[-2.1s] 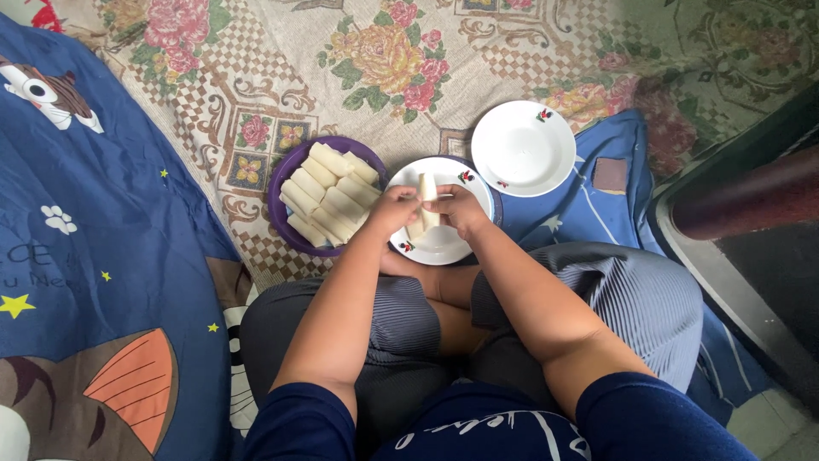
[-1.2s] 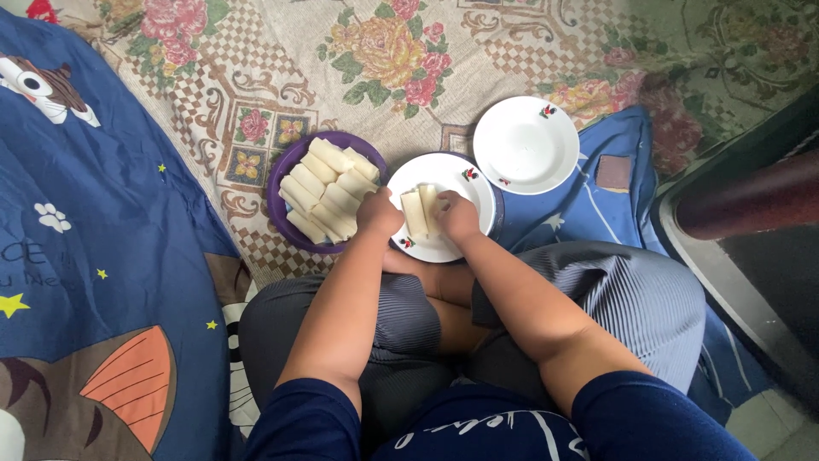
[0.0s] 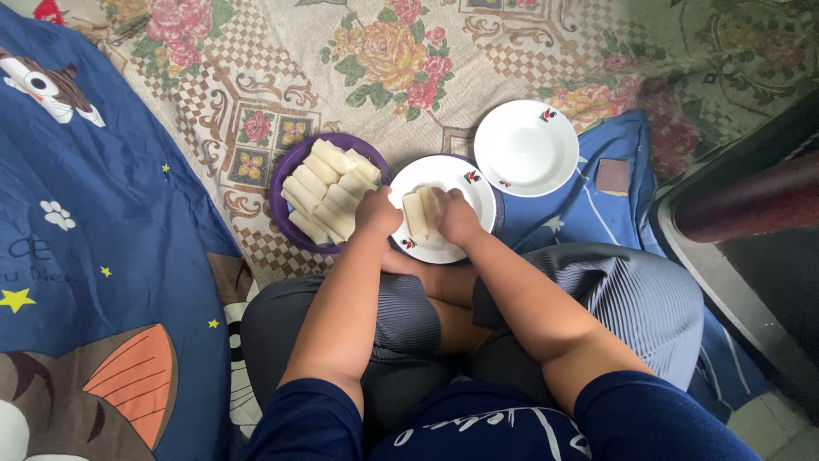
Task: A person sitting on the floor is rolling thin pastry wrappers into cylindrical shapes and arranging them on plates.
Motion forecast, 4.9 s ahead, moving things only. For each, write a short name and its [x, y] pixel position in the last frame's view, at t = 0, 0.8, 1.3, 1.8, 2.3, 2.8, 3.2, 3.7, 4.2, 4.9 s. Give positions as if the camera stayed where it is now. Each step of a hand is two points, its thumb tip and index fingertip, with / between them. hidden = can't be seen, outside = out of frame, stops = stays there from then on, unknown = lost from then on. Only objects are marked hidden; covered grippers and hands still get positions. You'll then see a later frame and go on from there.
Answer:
pale rolled pastry wrapper: hidden [351, 191] [349, 194] [351, 178] [424, 195] [441, 203] [439, 207] stops
left hand: [393, 208]/[385, 193] [331, 179]/[324, 197] [335, 184]/[330, 207] [349, 174]/[337, 182] [424, 189]/[414, 179] [390, 204]/[382, 190] [429, 241]/[411, 199] [430, 235]/[416, 201] [396, 209]/[392, 201] [330, 188]/[330, 197]
right hand: [437, 217]/[436, 190] [357, 193]/[357, 180] [354, 192]/[356, 181] [350, 188]/[362, 178] [421, 195]/[429, 182] [445, 209]/[447, 196] [444, 215]/[448, 199] [442, 215]/[446, 197] [447, 205]/[446, 191] [403, 199]/[403, 191]

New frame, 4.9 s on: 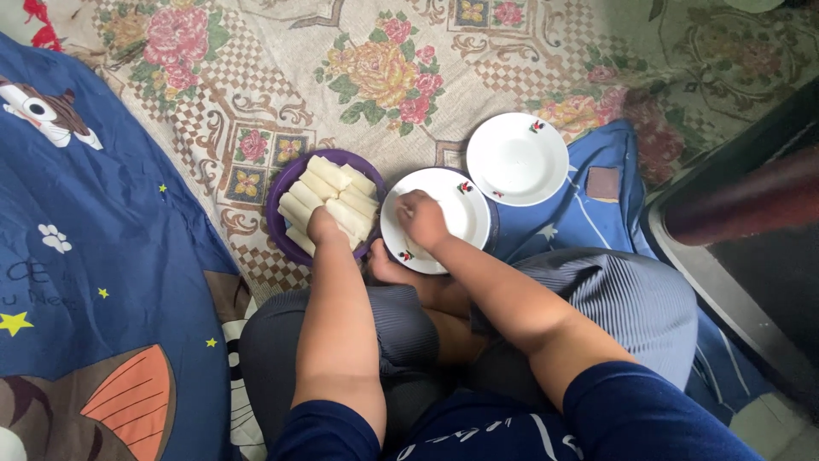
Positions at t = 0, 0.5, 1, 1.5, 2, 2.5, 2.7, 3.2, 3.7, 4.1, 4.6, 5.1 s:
pale rolled pastry wrapper: hidden [343, 213] [346, 206] [336, 208] [392, 199] [458, 212] [460, 216] [463, 218] [467, 218] [470, 218] stops
left hand: [326, 199]/[326, 209] [327, 204]/[334, 214] [336, 197]/[342, 208] [319, 198]/[329, 203] [381, 184]/[384, 183] [440, 216]/[432, 210] [435, 226]/[426, 217] [370, 203]/[361, 196] [440, 245]/[440, 240] [443, 242]/[438, 235] [335, 202]/[336, 211] [345, 196]/[357, 208]
right hand: [399, 210]/[399, 202] [349, 225]/[348, 213] [339, 219]/[343, 204] [341, 209]/[342, 197] [392, 198]/[395, 181] [467, 217]/[467, 202] [468, 217]/[466, 207] [474, 206]/[478, 197] [452, 208]/[449, 200] [444, 207]/[445, 196] [378, 215]/[373, 204] [368, 210]/[366, 195]

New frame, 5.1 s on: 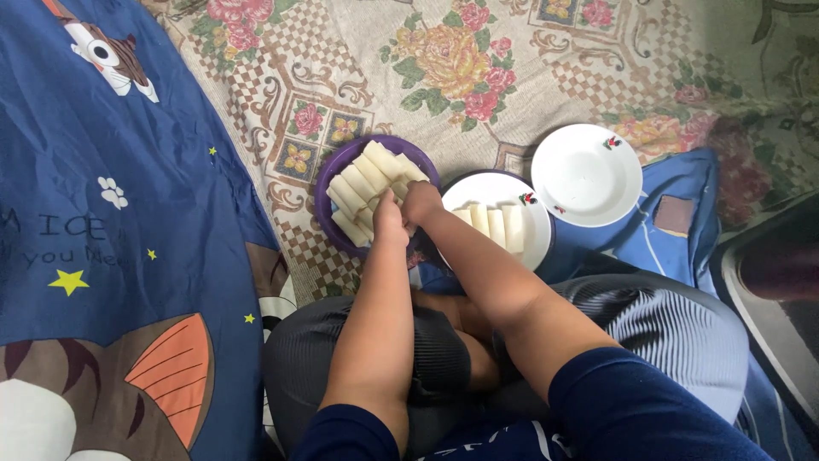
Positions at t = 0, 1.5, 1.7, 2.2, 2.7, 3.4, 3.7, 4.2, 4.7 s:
pale rolled pastry wrapper: [401, 195] [469, 211] [470, 217] [460, 215] [470, 225] stops
left hand: [386, 182]/[395, 195] [455, 212]/[445, 202] [447, 217]/[439, 206] [463, 239]/[458, 222] [456, 227]/[453, 213] [440, 225]/[432, 212] [439, 225]/[431, 211] [446, 227]/[436, 212] [370, 190]/[364, 178]
right hand: [405, 199]/[404, 183] [477, 218]/[484, 203] [480, 226]/[483, 210] [469, 230]/[475, 214] [493, 224]/[499, 203] [526, 220]/[531, 222] [528, 218]/[531, 217] [525, 215]/[520, 207] [443, 214]/[440, 210]

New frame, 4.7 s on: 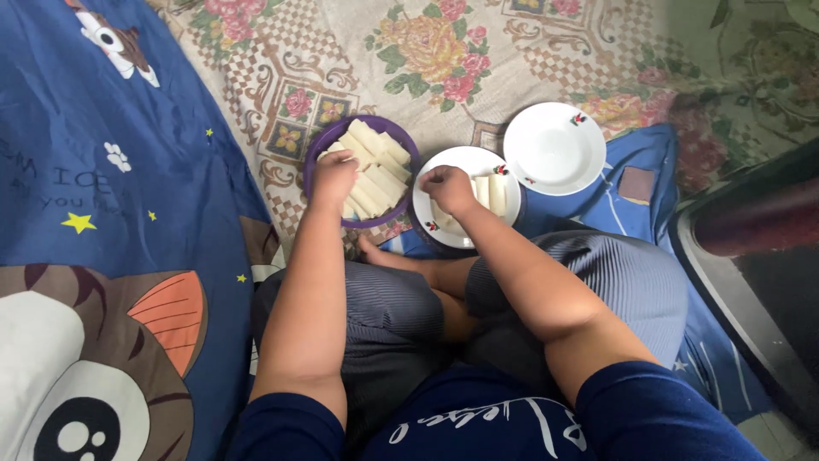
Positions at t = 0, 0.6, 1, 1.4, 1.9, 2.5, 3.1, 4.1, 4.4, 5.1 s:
pale rolled pastry wrapper: hidden [369, 179] [368, 178] [367, 177] [409, 174] [428, 195] stops
left hand: [356, 163]/[350, 153] [360, 163]/[363, 181] [357, 160]/[366, 189] [355, 164]/[357, 180] [408, 164]/[403, 164] [421, 197]/[414, 183] [419, 205]/[419, 186] [399, 178]/[390, 168] [344, 165]/[337, 162] [355, 177]/[355, 190]
right hand: [425, 184]/[423, 182] [377, 186]/[380, 171] [378, 188]/[384, 180] [375, 184]/[379, 176] [412, 181]/[417, 170] [434, 204]/[437, 193] [431, 208]/[434, 199] [451, 185]/[450, 184] [417, 187]/[417, 188] [367, 199]/[378, 185]

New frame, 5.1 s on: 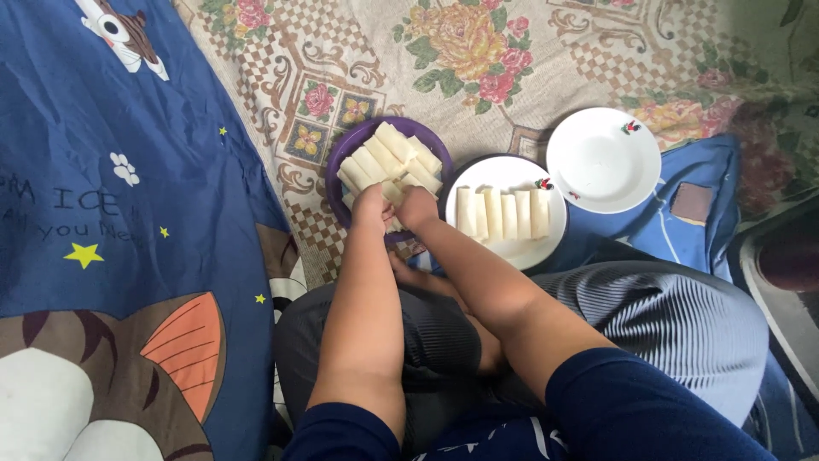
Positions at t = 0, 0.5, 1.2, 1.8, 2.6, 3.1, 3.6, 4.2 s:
pale rolled pastry wrapper: [392, 196] [393, 200] [480, 189] [482, 206] stops
left hand: [381, 182]/[378, 194] [385, 178]/[383, 193] [468, 193]/[457, 182] [466, 208]/[466, 194] [454, 211]/[452, 198] [459, 216]/[459, 197] [441, 198]/[432, 183] [370, 167]/[371, 184]
right hand: [393, 206]/[404, 191] [396, 197]/[403, 192] [482, 192]/[484, 181] [482, 203]/[486, 198] [482, 212]/[489, 200] [486, 216]/[490, 199] [482, 210]/[484, 191] [396, 205]/[400, 194]

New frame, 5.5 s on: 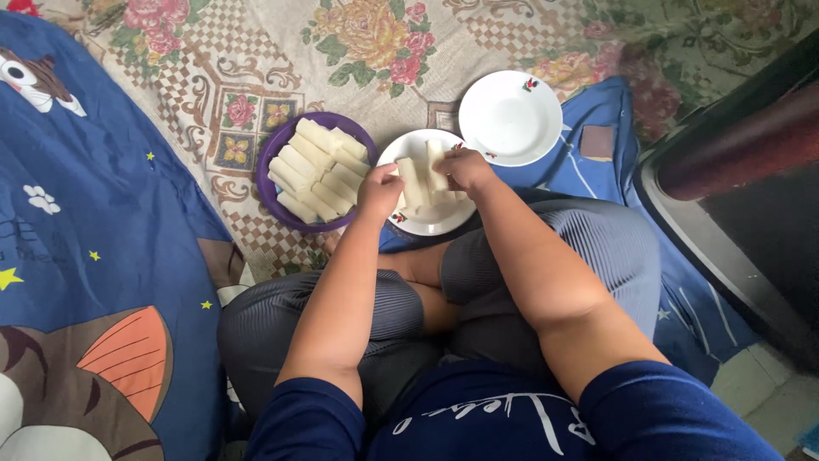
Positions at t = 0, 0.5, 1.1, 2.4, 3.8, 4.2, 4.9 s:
pale rolled pastry wrapper: [436, 165] [433, 179] [420, 185] [431, 183] [432, 187] [431, 189] [417, 190]
left hand: [405, 179]/[396, 168] [420, 194]/[410, 174] [415, 175]/[412, 177] [420, 177]/[411, 169] [423, 212]/[418, 182] [408, 195]/[403, 173] [379, 187]/[380, 179]
right hand: [433, 168]/[440, 159] [440, 180]/[445, 169] [416, 188]/[419, 175] [429, 185]/[439, 171] [441, 197]/[439, 179] [446, 194]/[443, 178] [425, 180]/[423, 178]

